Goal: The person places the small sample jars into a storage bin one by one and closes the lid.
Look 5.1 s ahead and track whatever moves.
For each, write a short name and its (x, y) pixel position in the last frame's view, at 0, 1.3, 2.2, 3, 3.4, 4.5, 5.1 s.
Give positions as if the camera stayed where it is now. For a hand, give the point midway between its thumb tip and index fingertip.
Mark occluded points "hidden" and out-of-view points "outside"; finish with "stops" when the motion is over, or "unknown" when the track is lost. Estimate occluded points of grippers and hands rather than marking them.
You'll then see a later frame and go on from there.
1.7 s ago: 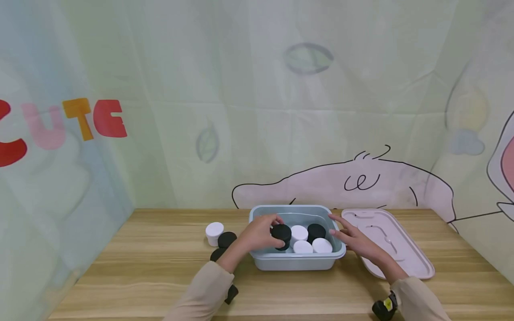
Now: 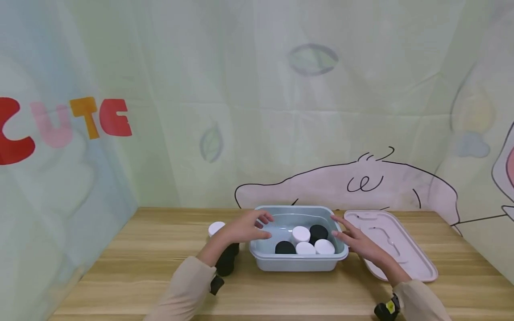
small black jar: (225, 264) (225, 262) (219, 246) (257, 223) (273, 220) (283, 233) (282, 235)
left hand: (263, 227) (219, 257) (215, 242) (251, 220) (266, 217) (276, 230) (273, 224)

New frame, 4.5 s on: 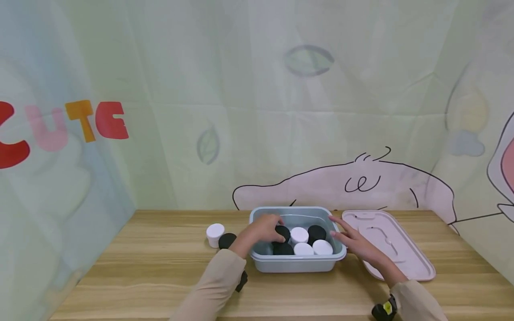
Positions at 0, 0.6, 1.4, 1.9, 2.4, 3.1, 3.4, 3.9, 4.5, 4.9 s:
small white jar: (215, 235) (215, 235) (215, 235) (215, 235) (214, 235) (215, 232) (214, 224) (225, 215) (257, 219) (268, 231)
left hand: (274, 231) (271, 225) (232, 216) (213, 220) (208, 231) (209, 228) (209, 221) (220, 213) (251, 218) (261, 228)

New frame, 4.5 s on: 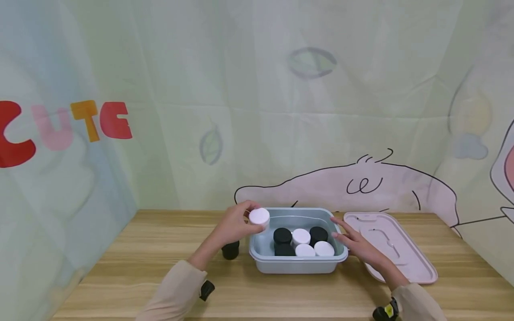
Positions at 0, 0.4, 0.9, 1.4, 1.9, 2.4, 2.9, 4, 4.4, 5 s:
small white jar: (259, 219) (269, 232) (269, 241) (268, 243) stops
small black jar: (230, 250) (230, 250) (230, 250) (230, 250) (230, 250) (230, 250) (230, 246) (233, 237) (238, 224) (258, 214)
left hand: (253, 218) (263, 229) (262, 238) (261, 241) (261, 238) (236, 226) (224, 236) (228, 230) (234, 217) (252, 208)

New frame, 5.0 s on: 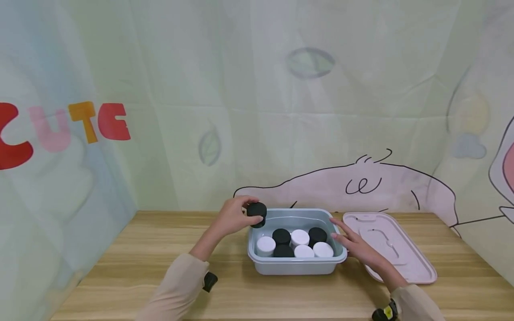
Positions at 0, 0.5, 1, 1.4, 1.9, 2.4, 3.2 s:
small black jar: (256, 215) (266, 217) (267, 220) (268, 222) (267, 230) stops
left hand: (251, 209) (261, 211) (262, 215) (262, 218) (263, 219) (267, 211) (333, 214)
right hand: (320, 225) (320, 225) (320, 224) (320, 224) (320, 224) (340, 219) (377, 225)

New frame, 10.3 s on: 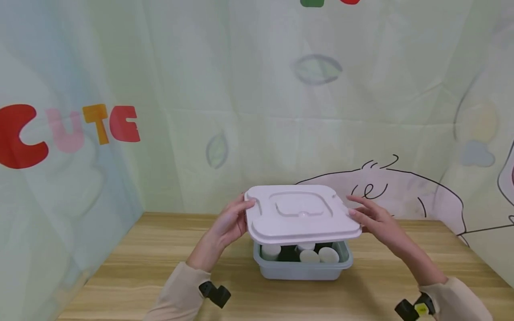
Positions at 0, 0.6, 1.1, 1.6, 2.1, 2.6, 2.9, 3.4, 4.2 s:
pale pink plastic bin lid: (300, 211) (298, 210) (301, 217) (301, 222) (298, 226) (299, 230) (301, 231) (302, 234) hidden
left hand: (246, 196) (243, 199) (248, 216) (249, 221) (250, 227) (251, 231) (253, 231) (255, 231) unknown
right hand: (337, 203) (332, 209) (333, 210) (331, 214) (328, 217) (327, 221) (327, 224) (327, 228) unknown

